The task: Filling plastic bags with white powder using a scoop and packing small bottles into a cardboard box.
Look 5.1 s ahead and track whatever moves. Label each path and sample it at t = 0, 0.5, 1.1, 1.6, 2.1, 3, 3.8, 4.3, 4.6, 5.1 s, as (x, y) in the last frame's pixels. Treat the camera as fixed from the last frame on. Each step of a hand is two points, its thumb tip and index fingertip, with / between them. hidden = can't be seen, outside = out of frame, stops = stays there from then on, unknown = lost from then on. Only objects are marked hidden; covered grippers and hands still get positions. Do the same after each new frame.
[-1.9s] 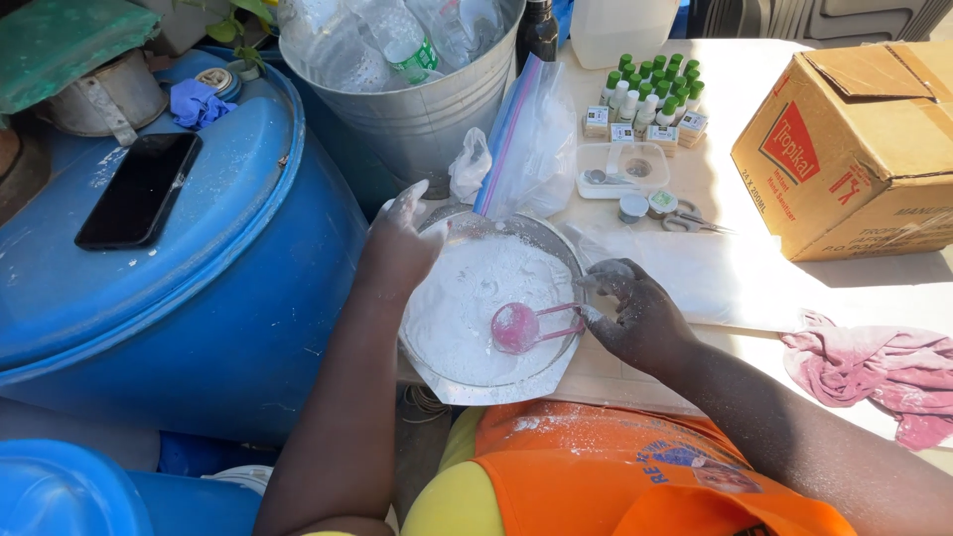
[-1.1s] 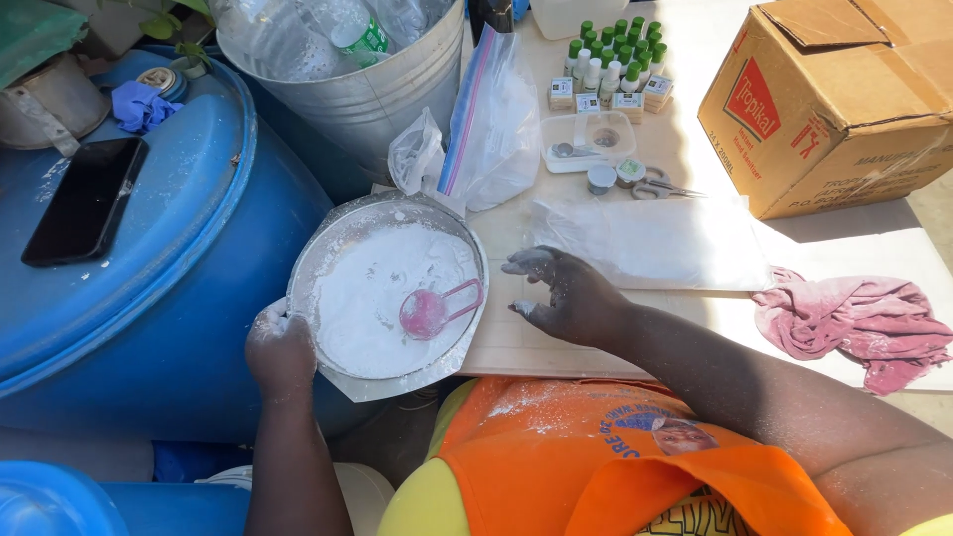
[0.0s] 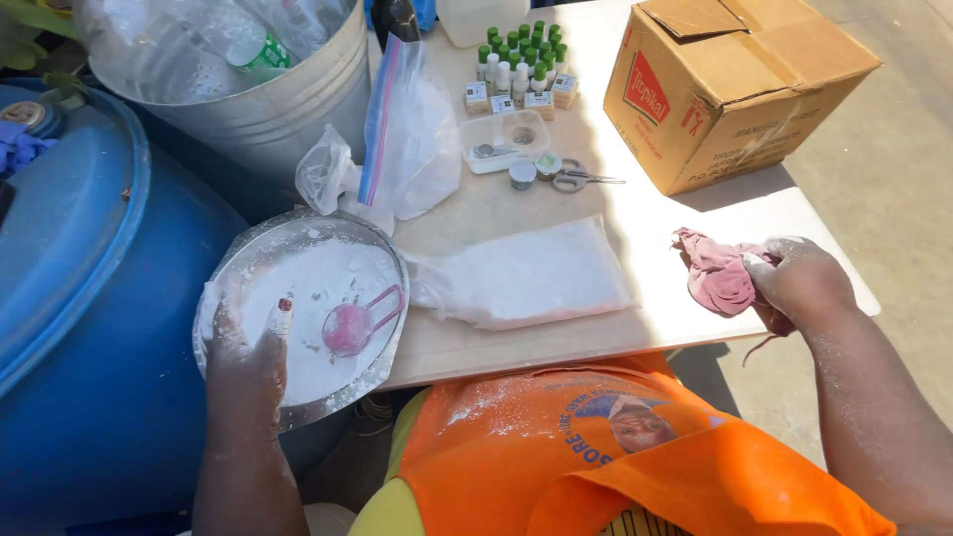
pink cloth: (730, 278) (561, 235) (499, 206) (522, 263) (554, 313) (632, 276) (647, 387) stops
small plastic bag of powder: (326, 171) (326, 171) (326, 171) (326, 171) (326, 171) (337, 140) (546, 294) (583, 280) (547, 268) (594, 264)
left hand: (280, 302)/(229, 281) (523, 226)/(541, 224) (522, 141)/(525, 137) (486, 291)/(460, 259) (624, 305)/(622, 285) (327, 156)/(326, 145) (544, 237)/(540, 219) (600, 332)/(552, 286) (560, 270)/(548, 278) (610, 246)/(620, 217)
right hand: (756, 255)/(763, 272) (578, 167)/(591, 158) (539, 241)/(521, 228) (544, 247)/(522, 213) (562, 229)/(547, 214) (629, 276)/(631, 273) (524, 260)/(534, 242) (564, 241)/(566, 245) (638, 249)/(604, 202) (585, 249)/(541, 308)

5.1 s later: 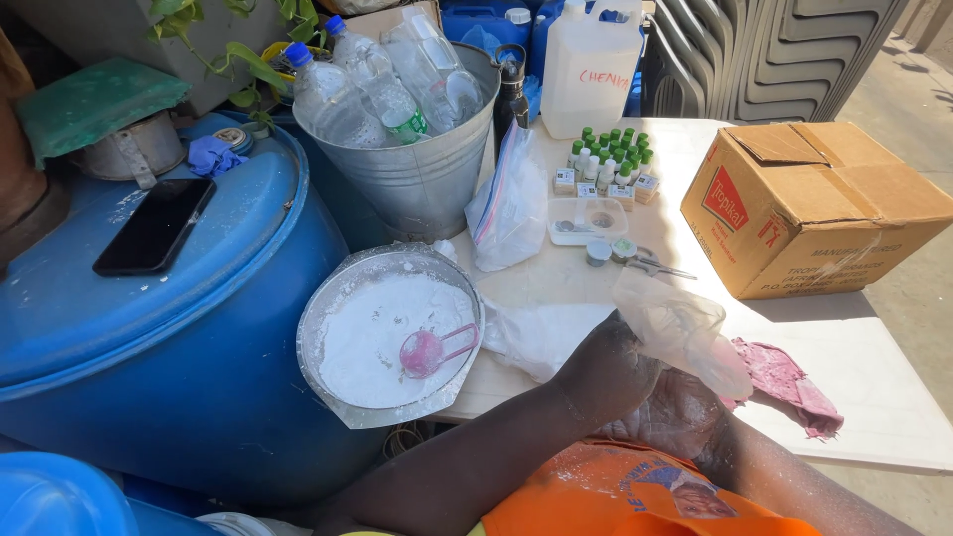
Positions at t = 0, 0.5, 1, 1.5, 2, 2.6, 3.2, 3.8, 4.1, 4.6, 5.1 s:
small plastic bag of powder: (677, 339) (674, 378) (662, 335) (668, 344) (664, 359) (649, 360) (642, 381) (622, 342) (610, 352) (615, 352) (616, 346)
left hand: (688, 331)/(700, 309) (698, 360)/(694, 352) (634, 315)/(634, 315) (628, 316)/(620, 321) (611, 334)/(621, 326) (650, 352)/(659, 355) (652, 368)/(645, 366) (608, 350)/(600, 352) (603, 353)/(582, 357) (613, 361)/(607, 327) (597, 336)/(601, 306)
right hand: (658, 335)/(608, 380) (682, 335)/(674, 333) (705, 315)/(705, 321) (708, 311)/(703, 322) (660, 386)/(674, 406) (636, 375)/(632, 388) (647, 350)/(633, 345) (648, 343)/(607, 333) (627, 356)/(606, 349) (643, 368)/(635, 354) (636, 358)/(641, 347)

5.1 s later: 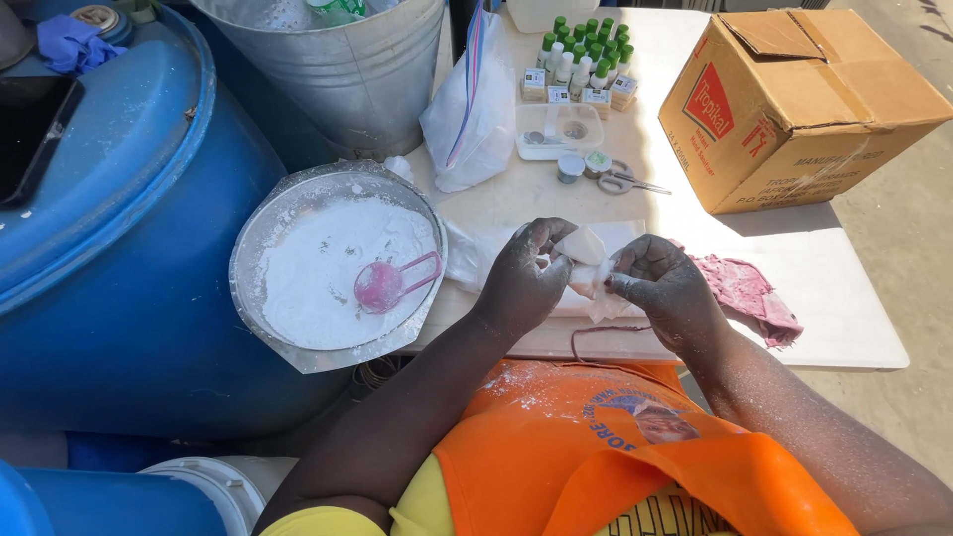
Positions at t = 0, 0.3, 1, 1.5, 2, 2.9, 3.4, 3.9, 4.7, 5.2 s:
small plastic bag of powder: (591, 268) (597, 270) (609, 277) (614, 285) (595, 277) (516, 202) (516, 202) (516, 202) (493, 208) (488, 144)
small plastic bag of powder: (398, 168) (398, 168) (398, 168) (398, 168) (398, 168) (401, 136) (403, 118) (452, 140) hidden hidden
left hand: (570, 258)/(574, 224) (585, 287)/(613, 244) (605, 277)/(606, 267) (598, 271)/(604, 268) (573, 250)/(576, 248) (407, 148)/(400, 148) (401, 119)/(394, 117) (431, 111)/(425, 105) (439, 144)/(431, 128) (430, 100)/(428, 101)
right hand: (609, 279)/(615, 267) (606, 280)/(611, 273) (619, 275)/(620, 269) (602, 289)/(608, 271) (585, 283)/(597, 267) (606, 287)/(613, 249) (611, 293)/(615, 258) (572, 282)/(572, 251) (491, 233)/(499, 176) (501, 163)/(474, 111)

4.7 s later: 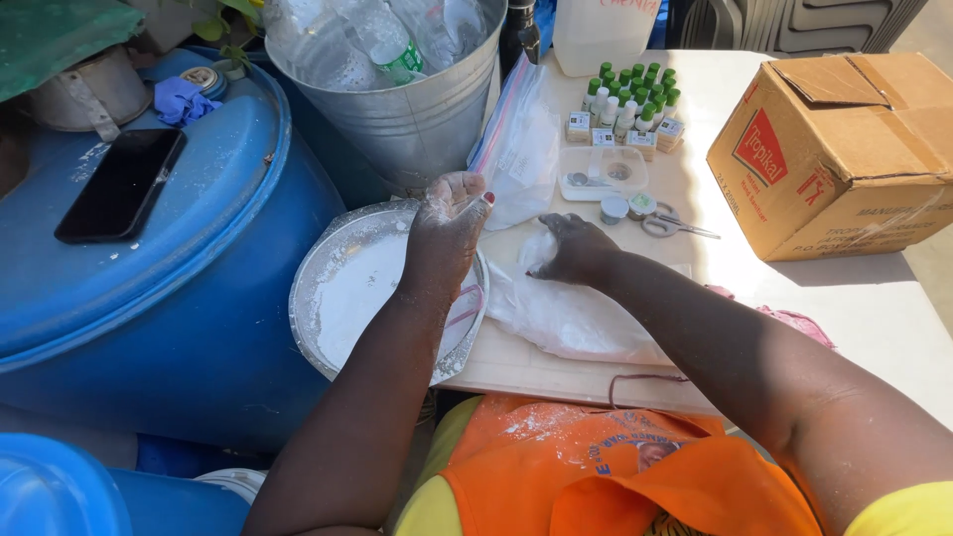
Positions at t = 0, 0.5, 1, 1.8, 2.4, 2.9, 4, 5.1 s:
pink cloth: (789, 325) (789, 325) (789, 325) (789, 325) (756, 342) (763, 345) (569, 409) (702, 373)
pack of clear plastic bags: (584, 317) (584, 317) (584, 317) (584, 317) (609, 308) (610, 255) (688, 232) (628, 287)
small plastic bag of powder: (538, 250) (535, 192) (531, 177) hidden hidden hidden hidden hidden
left hand: (489, 194)/(482, 178) (481, 148)/(479, 148) (464, 130)/(468, 126) (450, 138)/(453, 124) (620, 360)/(635, 311) (600, 271)/(597, 273) (583, 234)/(610, 216) (606, 289)/(615, 280)
right hand: (534, 274)/(544, 218) (547, 209)/(523, 160) (548, 183)/(523, 164) (543, 117)/(550, 101) (741, 334)/(735, 320) (716, 352)/(716, 338) (617, 429)/(588, 429) (703, 274)/(667, 276)

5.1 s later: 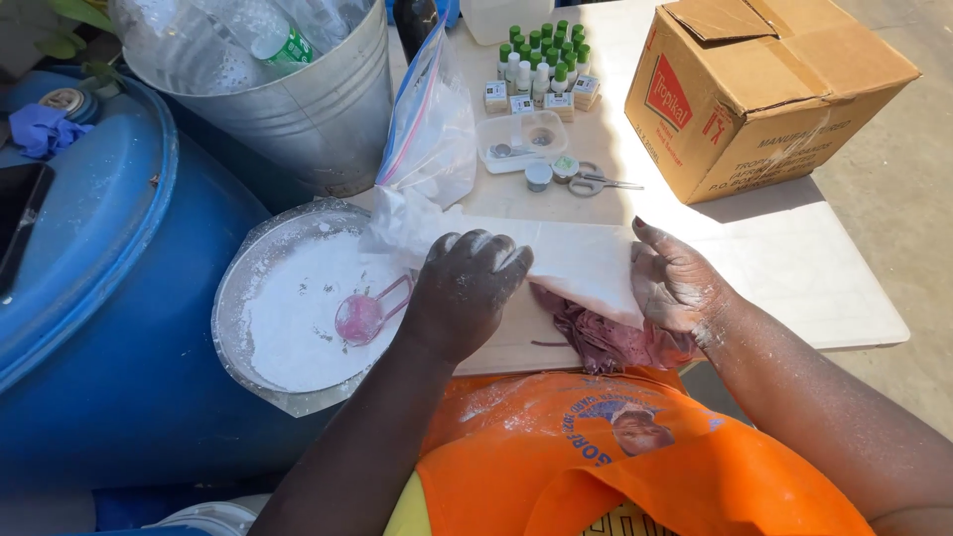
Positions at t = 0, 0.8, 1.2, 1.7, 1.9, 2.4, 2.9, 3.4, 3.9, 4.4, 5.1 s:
pack of clear plastic bags: (543, 261) (559, 233) (517, 227) (502, 245) (515, 275) (513, 285) (535, 282) (507, 247) (437, 133) (440, 97) (417, 124)
left hand: (517, 267)/(525, 256) (514, 239)/(448, 181) (454, 158)/(425, 141) (448, 191)/(425, 168) (467, 215)/(448, 186) (482, 256)/(500, 237) (527, 292)/(528, 285) (457, 204)/(458, 191) (412, 124)/(435, 127) (423, 147)/(419, 164) (456, 217)/(462, 169)
right hand: (607, 237)/(582, 243) (611, 251)/(608, 210) (582, 295)/(583, 256) (514, 243)/(532, 203) (499, 228)/(517, 231) (520, 223)/(519, 240) (563, 211)/(556, 239) (582, 239)/(573, 231) (613, 277)/(613, 272) stops

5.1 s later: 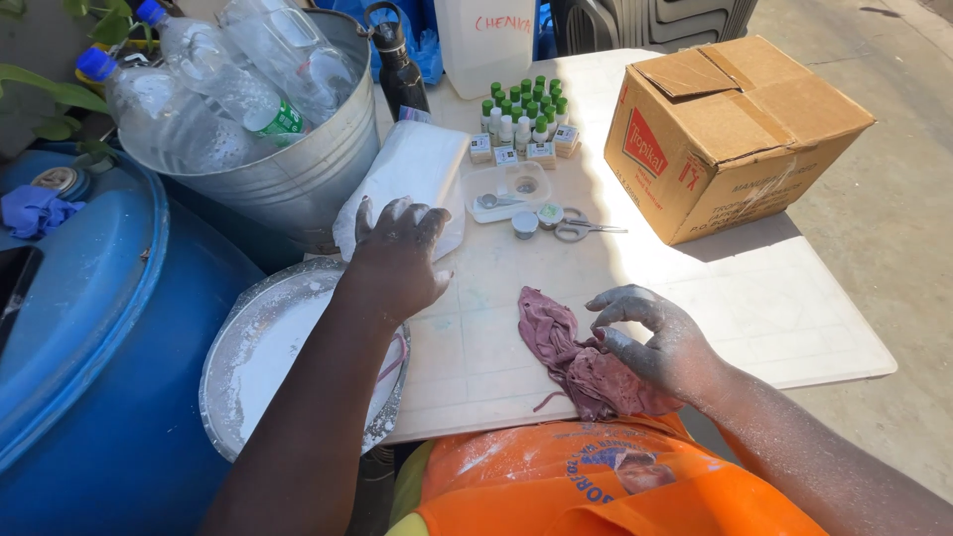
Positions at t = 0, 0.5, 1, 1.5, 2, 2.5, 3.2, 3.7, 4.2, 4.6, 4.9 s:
pack of clear plastic bags: (405, 182) (404, 205) stops
cardboard box: (730, 137) (724, 143) (732, 138) (732, 138) (739, 147) (745, 202) (697, 268) (699, 278) (711, 260) (671, 271) (698, 293)
left hand: (446, 270)/(450, 223) (514, 378)/(524, 317) (543, 363)/(548, 305) (649, 163)/(608, 153) (680, 92)/(642, 91) (668, 192)/(641, 174) (664, 326)/(646, 272) (702, 301)/(670, 271) (583, 223)/(569, 219) (535, 263)/(523, 213) (594, 279)/(595, 257)
right hand: (600, 327)/(598, 319) (666, 151)/(699, 125) (690, 149)/(700, 117) (728, 157)/(775, 131) (807, 141)/(859, 139) (868, 184)/(873, 170) (794, 212)/(792, 186) (709, 234)/(732, 238) (719, 270)/(796, 297) (718, 368)/(726, 337) (701, 349)/(680, 297)

